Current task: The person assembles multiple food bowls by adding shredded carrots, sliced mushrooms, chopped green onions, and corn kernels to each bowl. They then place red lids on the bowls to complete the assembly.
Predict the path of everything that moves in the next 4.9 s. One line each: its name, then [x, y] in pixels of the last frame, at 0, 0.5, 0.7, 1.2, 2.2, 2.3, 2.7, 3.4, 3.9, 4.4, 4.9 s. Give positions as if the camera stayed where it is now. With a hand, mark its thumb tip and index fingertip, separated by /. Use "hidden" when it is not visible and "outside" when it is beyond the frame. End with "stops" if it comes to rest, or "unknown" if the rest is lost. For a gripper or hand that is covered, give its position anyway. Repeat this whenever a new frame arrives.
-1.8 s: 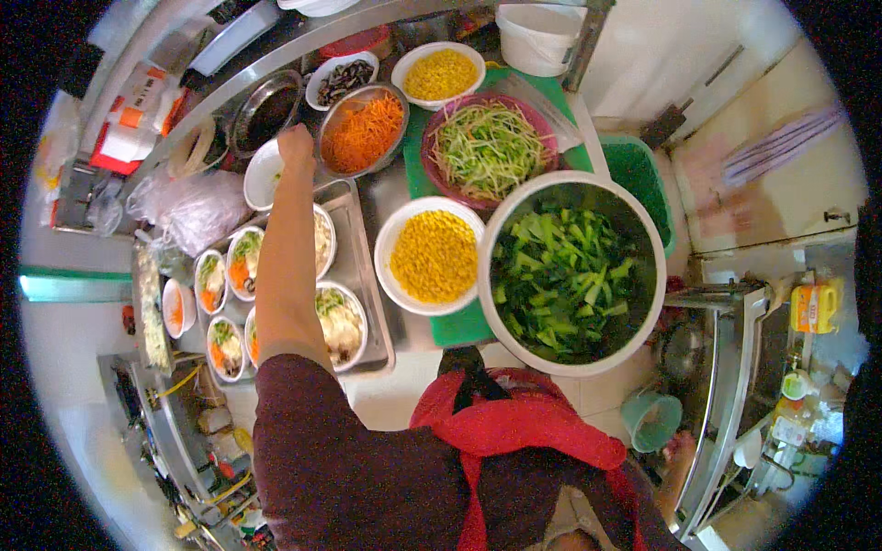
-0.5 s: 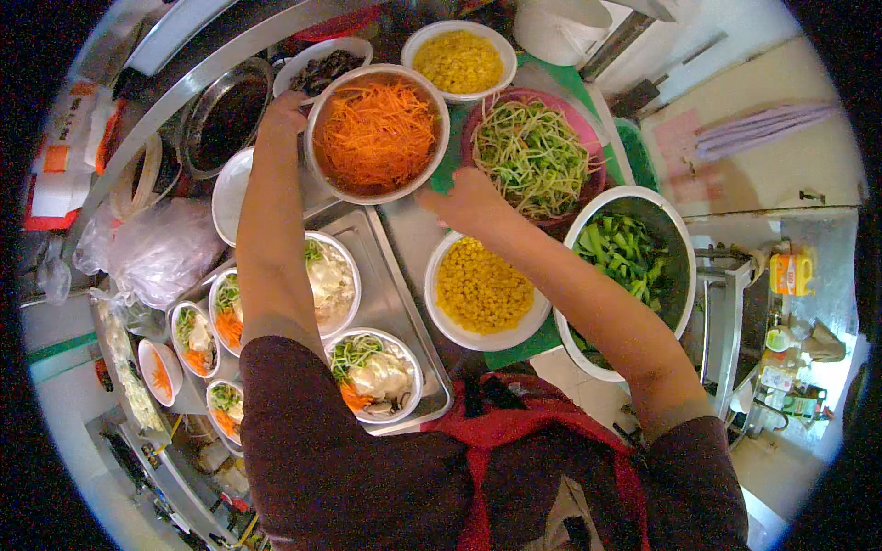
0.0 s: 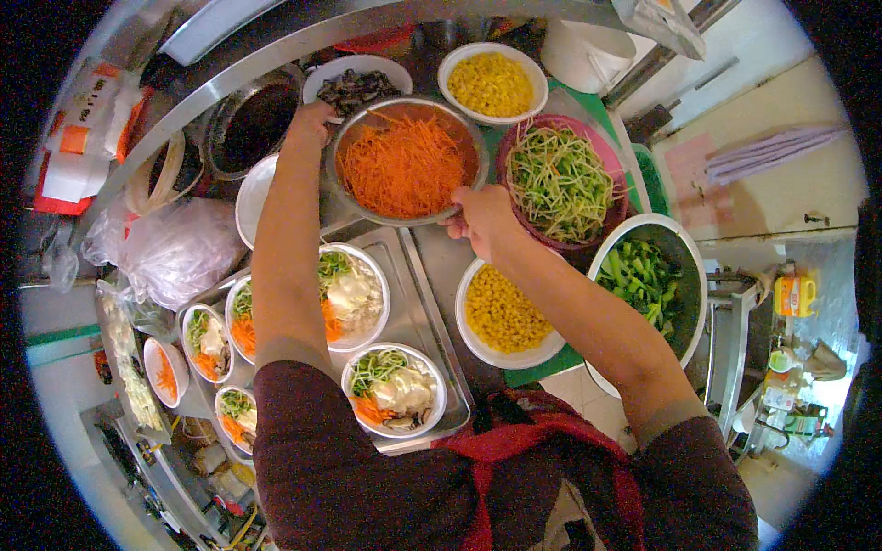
white bowl of sliced mushrooms: [357, 90] [281, 128] [208, 237] [267, 392] [404, 426] [404, 432] [387, 445] [326, 493] [324, 505] stops
steel bowl of shredded carrots: [407, 161] [432, 191] [393, 140] [375, 89] stops
pinch of mushroom slices: hidden hidden hidden hidden [421, 416] [422, 419] [393, 451] [417, 393] [367, 312] [351, 318] [350, 321]
left hand: [331, 107]/[331, 111] [249, 174]/[253, 171] [202, 299]/[206, 291] [287, 440]/[275, 406] [424, 465]/[397, 437] [424, 469]/[398, 443] [406, 480]/[390, 460] [366, 519]/[349, 502] [353, 523]/[359, 522] [358, 526]/[363, 524] [360, 529]/[359, 524]
right hand: [452, 190]/[450, 190] [501, 218]/[498, 222] [437, 159]/[433, 161] [392, 120]/[398, 121] [419, 424]/[411, 416] [415, 427]/[409, 419] [392, 441]/[387, 432] [413, 403]/[414, 398] [364, 321]/[366, 319] [360, 312]/[351, 308] [358, 313]/[351, 318]

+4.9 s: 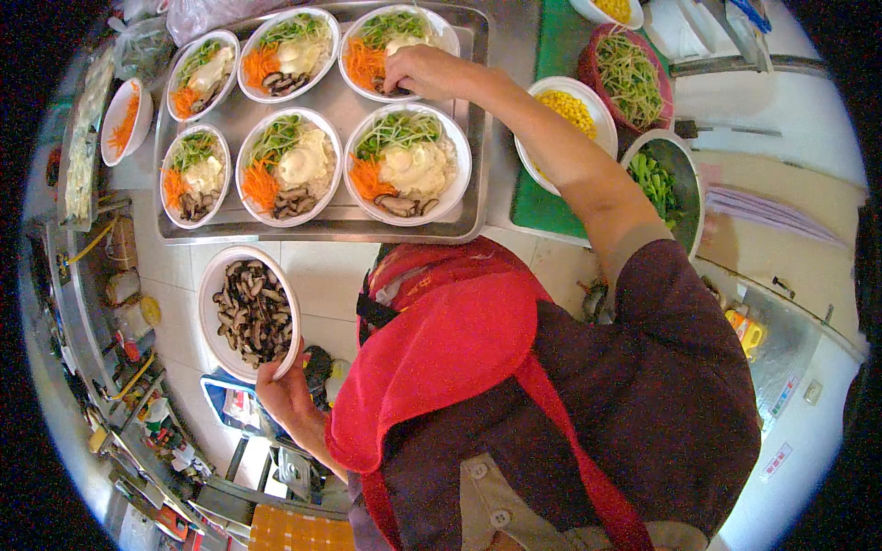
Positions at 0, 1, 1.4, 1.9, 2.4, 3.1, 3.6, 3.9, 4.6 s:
white bowl of sliced mushrooms: [251, 314] [248, 313] [255, 282] [271, 259] [274, 270] [271, 276] [299, 157] outside outside
left hand: [277, 362]/[279, 354] [283, 358]/[276, 361] [279, 347]/[261, 320] [279, 325]/[261, 290] [278, 334]/[266, 304] [277, 338]/[269, 307] [263, 241]/[259, 191] [436, 25]/[443, 22] [521, 23]/[514, 25]
right hand: [401, 83]/[390, 86] [382, 82]/[381, 76] [278, 168]/[275, 161] [299, 280]/[306, 271] [291, 278]/[279, 267] [432, 194]/[431, 186] [489, 174]/[486, 163] [570, 204]/[569, 193] [580, 234]/[577, 227]

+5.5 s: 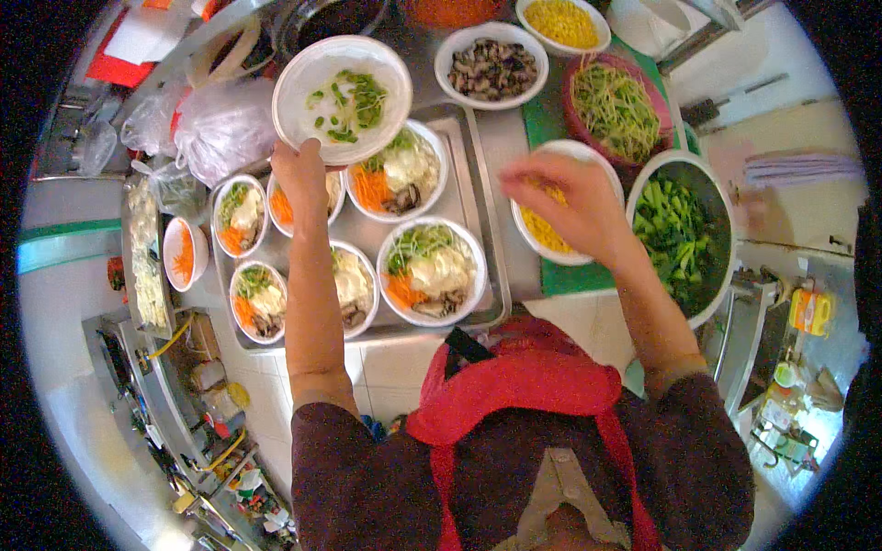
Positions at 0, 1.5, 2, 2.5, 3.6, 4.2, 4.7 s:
white bowl with a few green sprouts: [342, 101] [467, 257] [465, 252] [486, 242] [564, 251] [556, 262] [554, 254]
bunch of green sprouts: [361, 94] [486, 169] [483, 164] [555, 101] hidden hidden hidden
bunch of green sprouts: hidden hidden hidden hidden [499, 203] [517, 250] [530, 202]
left hand: [313, 141]/[307, 131] [407, 258]/[402, 229] [402, 254]/[397, 225] [420, 255]/[415, 221] [489, 269]/[478, 242] [481, 271]/[468, 242] [480, 269]/[467, 237]
right hand: [514, 190]/[510, 175] [485, 221]/[477, 205] [481, 216]/[470, 196] [578, 119]/[568, 118] [502, 207]/[505, 197] [533, 258]/[528, 238] [522, 222]/[510, 212]

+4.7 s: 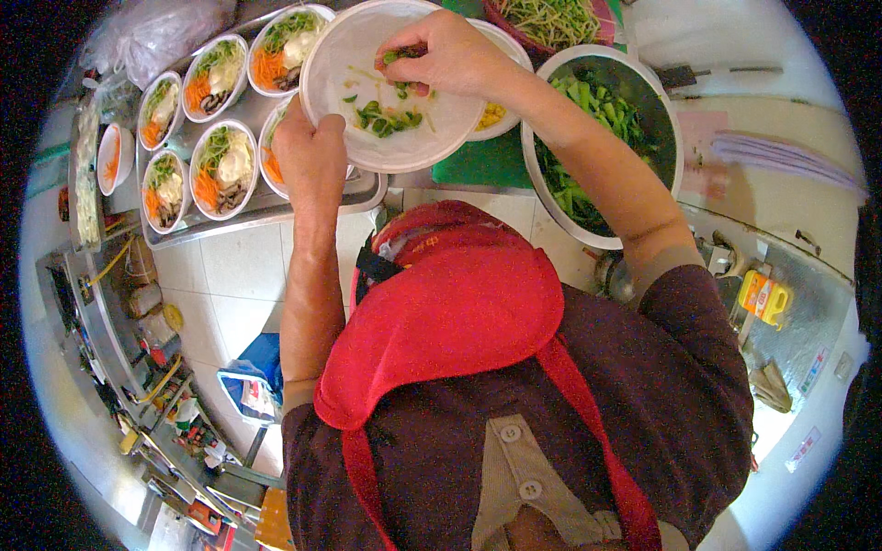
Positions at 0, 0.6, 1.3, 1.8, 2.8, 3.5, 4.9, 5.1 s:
white bowl with a few green sprouts: [393, 85] [424, 88] [378, 81] [357, 100] [396, 94] [408, 109] [714, 346] [683, 394]
bunch of green sprouts: [402, 58] [389, 118] outside hidden hidden hidden hidden hidden
left hand: [331, 119]/[327, 91] [358, 113]/[358, 87] [321, 115]/[320, 84] [309, 136]/[308, 102] [336, 118]/[335, 91] [341, 128]/[343, 105] [619, 254]/[623, 235] [626, 260]/[628, 240]
right hand: [390, 77]/[381, 70] [407, 129]/[393, 120] outside outside [410, 94]/[404, 86] [415, 121]/[408, 112] [696, 360]/[692, 357] [668, 392]/[667, 396]

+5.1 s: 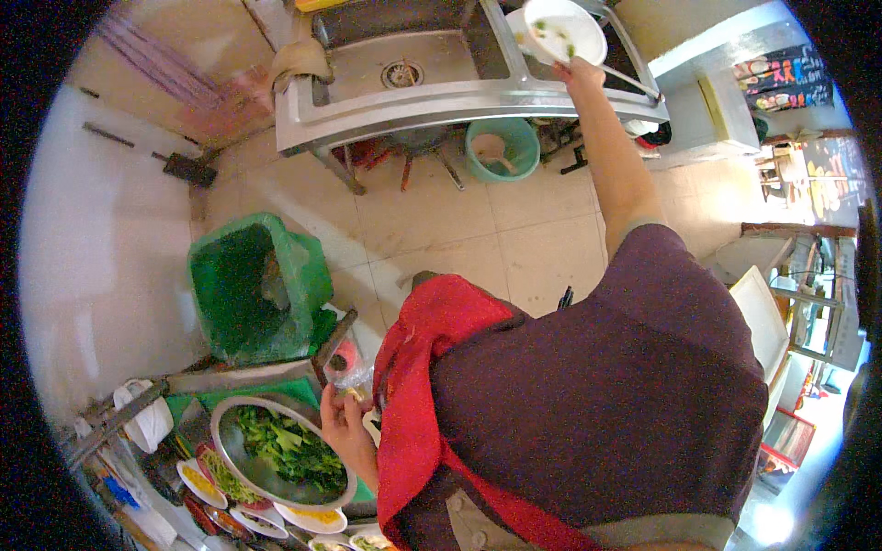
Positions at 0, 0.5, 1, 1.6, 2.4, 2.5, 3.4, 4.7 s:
white bowl with a few green sprouts: [564, 33] [551, 15] hidden hidden hidden hidden hidden hidden
white bowl of corn kernels: [311, 515] [311, 515] [311, 515] [311, 515] [309, 524] [323, 524] [374, 534] [476, 550]
left hand: [350, 398]/[335, 384] [365, 370]/[350, 358] [375, 384]/[367, 383] [344, 496]/[342, 484] [340, 528]/[321, 526] [354, 531]/[334, 528] [403, 534]/[390, 529] [495, 544]/[492, 537]
right hand: [564, 62]/[571, 58] [568, 47]/[576, 36] [526, 8]/[530, 12] [261, 437]/[260, 436] [317, 541]/[310, 543] [339, 544]/[330, 549] [383, 548]/[377, 537] outside

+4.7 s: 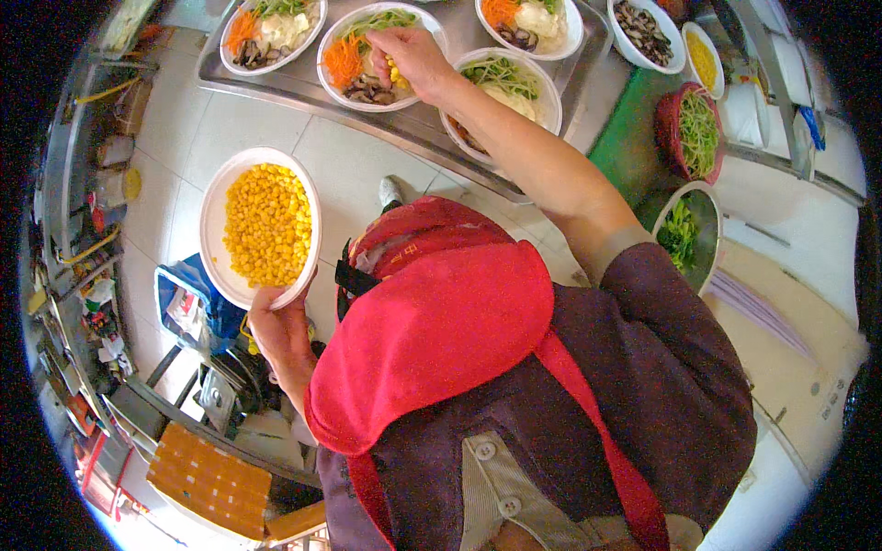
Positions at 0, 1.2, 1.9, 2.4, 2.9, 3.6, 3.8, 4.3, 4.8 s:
white bowl of corn kernels: [260, 227] [276, 205] [264, 186] [246, 154] [235, 169] [233, 175] [234, 175] [231, 171] [233, 165]
handful of corn kernels: hidden hidden [271, 214] [256, 162] [278, 32] [275, 47] stops
left hand: [280, 289]/[268, 259] [282, 266]/[278, 237] [271, 249]/[263, 224] [250, 217]/[244, 186] [240, 228]/[241, 209] [242, 230]/[241, 211] [243, 231]/[241, 212] [243, 232]/[232, 211] [237, 232]/[230, 202]
right hand: [368, 36]/[379, 62] [362, 20]/[372, 42] [256, 226]/[273, 217] [214, 137]/[223, 157] [258, 5]/[267, 25] [274, 14]/[278, 29] [277, 16]/[279, 30] outside/[291, 9] [198, 175]/[197, 170]

